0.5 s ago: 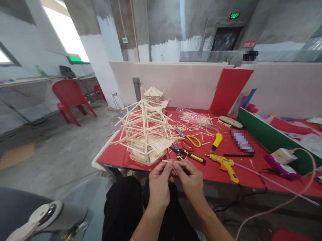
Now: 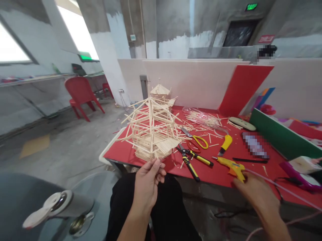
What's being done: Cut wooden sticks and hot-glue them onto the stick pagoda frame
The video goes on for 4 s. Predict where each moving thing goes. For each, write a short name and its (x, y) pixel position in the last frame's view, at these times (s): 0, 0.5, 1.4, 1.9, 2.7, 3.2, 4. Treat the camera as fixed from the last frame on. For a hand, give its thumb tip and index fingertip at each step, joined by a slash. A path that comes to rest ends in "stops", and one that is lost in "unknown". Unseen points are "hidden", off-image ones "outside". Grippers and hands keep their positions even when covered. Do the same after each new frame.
yellow hot glue gun: hidden hidden (193, 144) (190, 145) (181, 141) stops
short wooden stick: (157, 161) (158, 156) (156, 155) stops
left hand: (161, 161)/(161, 161) (160, 152)/(161, 158) (161, 151)/(162, 157) (161, 150)/(162, 156) (161, 152)/(162, 159) stops

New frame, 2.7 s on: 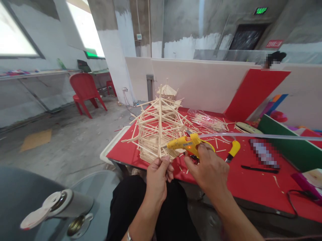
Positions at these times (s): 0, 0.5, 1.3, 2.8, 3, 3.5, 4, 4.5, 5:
yellow hot glue gun: (188, 144) (186, 144) (186, 144) (197, 152) (199, 154) (202, 155) stops
right hand: (189, 153)/(196, 145) (188, 154)/(193, 145) (190, 154)/(193, 147) (197, 161)/(202, 154) (199, 163)/(203, 156) (202, 165)/(207, 159) stops

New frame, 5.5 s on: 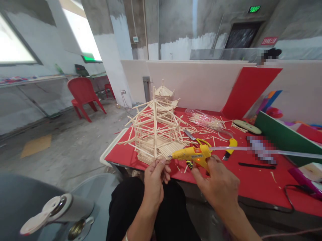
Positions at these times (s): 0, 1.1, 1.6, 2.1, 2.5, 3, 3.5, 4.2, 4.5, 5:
yellow hot glue gun: (196, 155) (183, 146) (181, 147) (183, 148) (182, 147) (194, 149) (241, 167) (235, 164) stops
short wooden stick: (163, 159) (155, 157) (156, 157) (156, 158) (156, 158) (156, 160) hidden hidden hidden hidden
left hand: (165, 159)/(169, 163) (155, 162)/(154, 156) (155, 163)/(154, 157) (156, 164)/(154, 157) (155, 163)/(154, 157) (157, 165)/(155, 159) (151, 164)/(150, 159) (159, 159)/(159, 157) (166, 163)/(166, 159) (166, 167)/(167, 158)
right hand: (195, 163)/(204, 158) (182, 157)/(190, 148) (180, 157)/(187, 149) (181, 157)/(188, 151) (181, 156)/(189, 151) (189, 160)/(199, 156) (240, 177)/(241, 178) (233, 173)/(236, 168) (182, 176)/(178, 161) (171, 167)/(167, 157)

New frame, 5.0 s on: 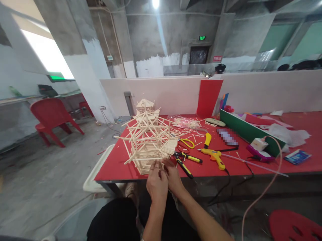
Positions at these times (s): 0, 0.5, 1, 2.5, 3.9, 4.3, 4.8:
left hand: (160, 170)/(159, 161) (163, 168)/(160, 160) (164, 167)/(168, 173) (187, 155)/(187, 156) (181, 154)/(179, 157) (178, 154)/(181, 163) (179, 154)/(182, 163)
right hand: (164, 169)/(159, 161) (165, 167)/(162, 157) (167, 169)/(164, 158) (188, 150)/(185, 149) (191, 157)/(188, 156) (187, 157)/(184, 157) (180, 136)/(176, 138)

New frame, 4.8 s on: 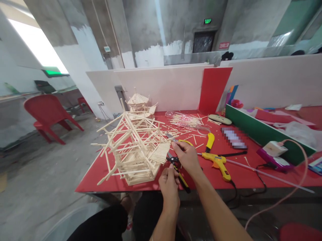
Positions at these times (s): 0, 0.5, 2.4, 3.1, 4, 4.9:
short wooden stick: hidden hidden hidden hidden (182, 155) (157, 171)
left hand: (173, 164)/(176, 175) (172, 165)/(170, 167) (168, 165)/(165, 165) (169, 165)/(166, 165) (166, 165)/(173, 173) (154, 169)/(155, 177)
right hand: (174, 143)/(170, 143) (193, 164)/(190, 162) (165, 142)/(164, 138) (167, 144)/(167, 141) (186, 158)/(182, 156) (163, 177)/(160, 176)

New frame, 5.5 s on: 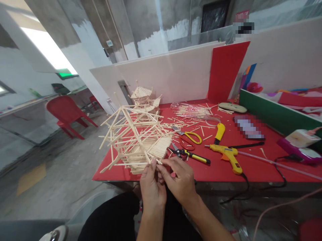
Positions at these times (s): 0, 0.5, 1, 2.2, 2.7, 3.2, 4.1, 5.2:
short wooden stick: (159, 161) (164, 164) (178, 164) (162, 164) (157, 161) (159, 161) (160, 159) (190, 186)
left hand: (156, 159)/(155, 165) (165, 164)/(164, 169) (179, 166)/(176, 163) (161, 164)/(161, 167) (156, 159)/(155, 164) (157, 159)/(155, 163) (158, 158)/(154, 164) (191, 186)/(192, 188)
right hand: (162, 166)/(160, 163) (172, 170)/(169, 170) (195, 148)/(192, 147) (168, 169)/(165, 167) (162, 166)/(159, 161) (164, 164)/(163, 160) (165, 163)/(162, 161) (194, 187)/(195, 189)

